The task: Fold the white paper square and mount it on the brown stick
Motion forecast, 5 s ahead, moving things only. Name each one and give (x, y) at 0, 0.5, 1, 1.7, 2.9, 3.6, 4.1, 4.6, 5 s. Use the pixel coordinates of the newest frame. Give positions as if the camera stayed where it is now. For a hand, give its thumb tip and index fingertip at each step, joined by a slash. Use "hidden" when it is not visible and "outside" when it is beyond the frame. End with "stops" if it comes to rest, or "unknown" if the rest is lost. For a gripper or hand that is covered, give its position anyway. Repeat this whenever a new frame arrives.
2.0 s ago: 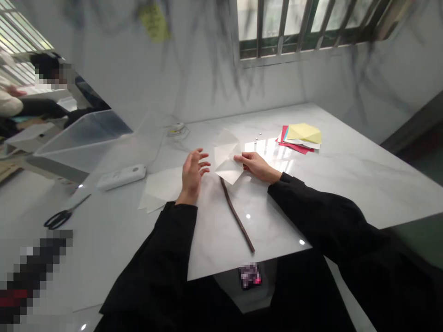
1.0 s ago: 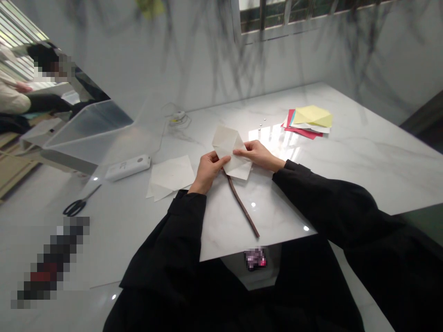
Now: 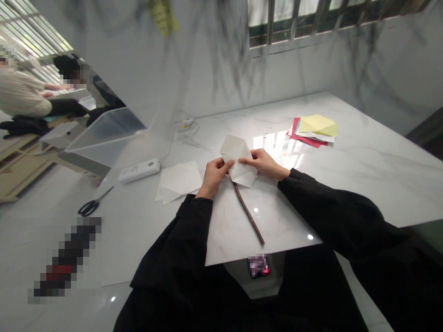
white paper square: (237, 160) (237, 160) (242, 153) (243, 147) (235, 149) (236, 151) (236, 151) (238, 150) (242, 147)
left hand: (235, 161)/(235, 161) (236, 161)/(235, 163) (226, 153)/(228, 150) (242, 164)/(240, 157) (237, 157)/(230, 152) (237, 158)/(235, 159) stops
right hand: (238, 160)/(241, 163) (237, 161)/(240, 164) (241, 152)/(243, 155) (243, 151)/(243, 153) (236, 162)/(238, 164) (235, 161)/(240, 164) (236, 159)/(241, 164) (237, 159)/(240, 160) (240, 154)/(242, 155)

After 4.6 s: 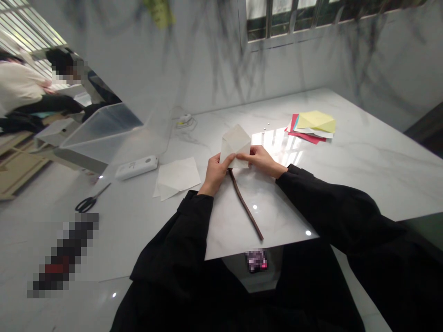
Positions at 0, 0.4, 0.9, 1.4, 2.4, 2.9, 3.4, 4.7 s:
white paper square: (236, 147) (240, 144) (237, 149) (237, 155) stops

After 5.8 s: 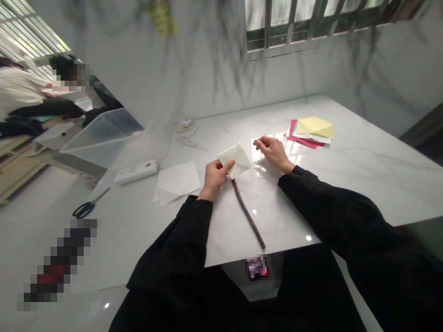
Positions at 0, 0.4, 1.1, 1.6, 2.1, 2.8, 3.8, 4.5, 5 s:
small push pin: (264, 136) (264, 136) (259, 142) (254, 151) (246, 153) (236, 163) hidden hidden hidden
right hand: (255, 140)/(255, 147) (266, 141)/(268, 140) (262, 141)/(260, 141) (252, 148)/(256, 148) (246, 155)/(247, 156) (238, 165)/(239, 165) (236, 164)/(240, 165) (235, 161)/(238, 146) (236, 162)/(238, 144)

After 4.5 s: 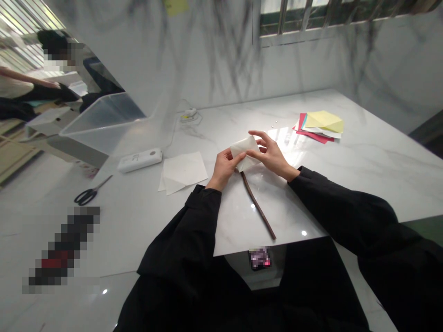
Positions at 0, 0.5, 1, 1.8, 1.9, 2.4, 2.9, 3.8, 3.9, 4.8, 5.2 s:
white paper square: (245, 152) (246, 153) (245, 153) (246, 154) (246, 154) (245, 153) (258, 140) (255, 152) (255, 152) (253, 147) (254, 147)
brown stick: (258, 206) (258, 206) (258, 206) (258, 206) (258, 206) (258, 206) (254, 200) (225, 185) (225, 185) (225, 191) (226, 193)
right hand: (244, 151)/(247, 136) (246, 152)/(247, 134) (245, 154)/(247, 134) (246, 154)/(247, 139) (245, 154)/(247, 140) (246, 154)/(246, 149) (258, 140)/(257, 141) (254, 151)/(253, 151) (254, 150)/(254, 150) (254, 149)/(253, 143) (256, 148)/(254, 139)

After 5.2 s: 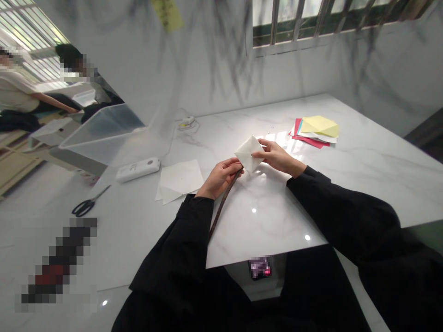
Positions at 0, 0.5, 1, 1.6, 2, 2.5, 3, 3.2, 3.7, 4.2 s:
white paper square: (250, 154) (255, 151) (242, 140) (244, 141) (243, 140) (240, 140) (238, 142) (238, 141) (236, 139) (238, 141)
brown stick: (222, 202) (224, 201) (226, 194) stops
small push pin: (251, 154) (256, 151) (244, 141) (245, 142) (244, 140) (240, 140) (240, 143) (239, 142) (237, 138) (240, 141)
left hand: (245, 166)/(246, 161) (245, 171)/(246, 164) (236, 162)/(235, 157) stops
right hand: (252, 155)/(250, 147) (257, 152)/(255, 143) (264, 142)/(261, 133) (267, 148)/(258, 146) (265, 150)/(257, 148) (259, 158)/(254, 155) (256, 162)/(253, 164) (261, 156)/(257, 150) (244, 170)/(240, 175) (255, 161)/(250, 163)

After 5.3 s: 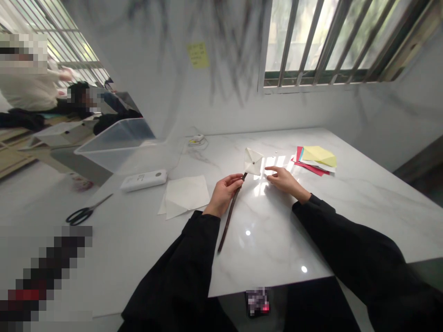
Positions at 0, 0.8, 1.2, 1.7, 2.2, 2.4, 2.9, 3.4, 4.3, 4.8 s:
white paper square: (253, 161) (252, 162) (252, 161) (253, 162) (248, 159) (234, 151) (234, 157) (229, 170) (231, 172) (234, 173)
brown stick: (230, 212) (231, 212) (229, 212) (230, 212) (230, 210) (232, 204) (254, 206) (260, 212) (263, 217) (254, 232)
small push pin: (254, 162) (254, 163) (253, 162) (253, 163) (249, 160) (236, 151) (234, 158) (229, 169) (231, 173) (234, 173)
left hand: (246, 182)/(243, 177) (246, 181)/(243, 177) (245, 180)/(243, 176) (244, 180)/(241, 174) (242, 179)/(239, 173) (235, 175)/(231, 169) (241, 179)/(237, 169) (227, 170)/(225, 168) (230, 170)/(230, 170) (234, 167)/(235, 166)
right hand: (268, 179)/(262, 174) (272, 176)/(266, 167) (273, 179)/(268, 183) (269, 179)/(264, 179) (266, 184)/(261, 189) (265, 184)/(258, 187) (247, 198)/(248, 209) (253, 211)/(255, 218) (243, 177)/(241, 181) (239, 176)/(238, 178)

